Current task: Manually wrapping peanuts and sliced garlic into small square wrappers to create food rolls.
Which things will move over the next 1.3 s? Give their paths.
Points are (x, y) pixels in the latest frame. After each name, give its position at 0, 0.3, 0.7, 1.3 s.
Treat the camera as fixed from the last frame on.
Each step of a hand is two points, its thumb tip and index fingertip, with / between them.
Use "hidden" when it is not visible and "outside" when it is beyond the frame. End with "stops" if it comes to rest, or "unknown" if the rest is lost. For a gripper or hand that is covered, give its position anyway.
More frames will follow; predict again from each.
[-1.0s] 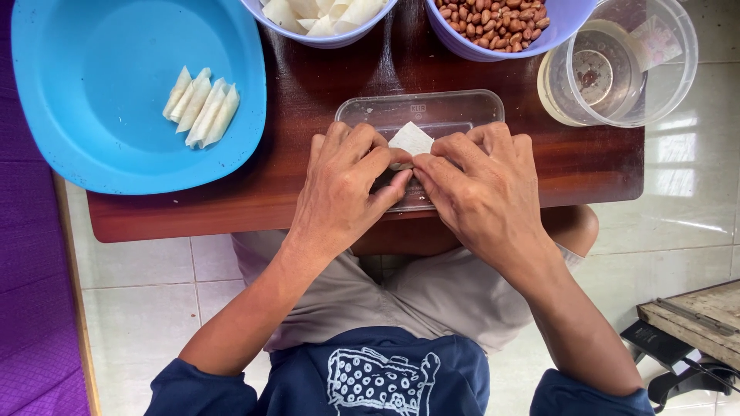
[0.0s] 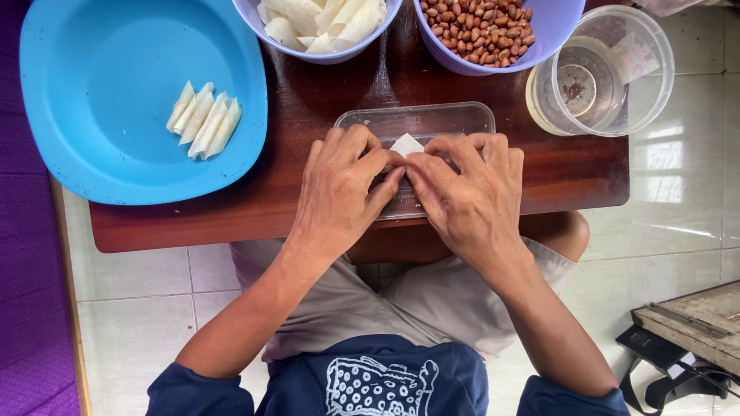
left hand: (399, 173)/(398, 164) (397, 171)/(399, 154) (397, 158)/(394, 149) (391, 167)/(393, 136)
right hand: (412, 169)/(410, 155) (415, 160)/(415, 150) (414, 159)/(413, 144) (411, 157)/(412, 139)

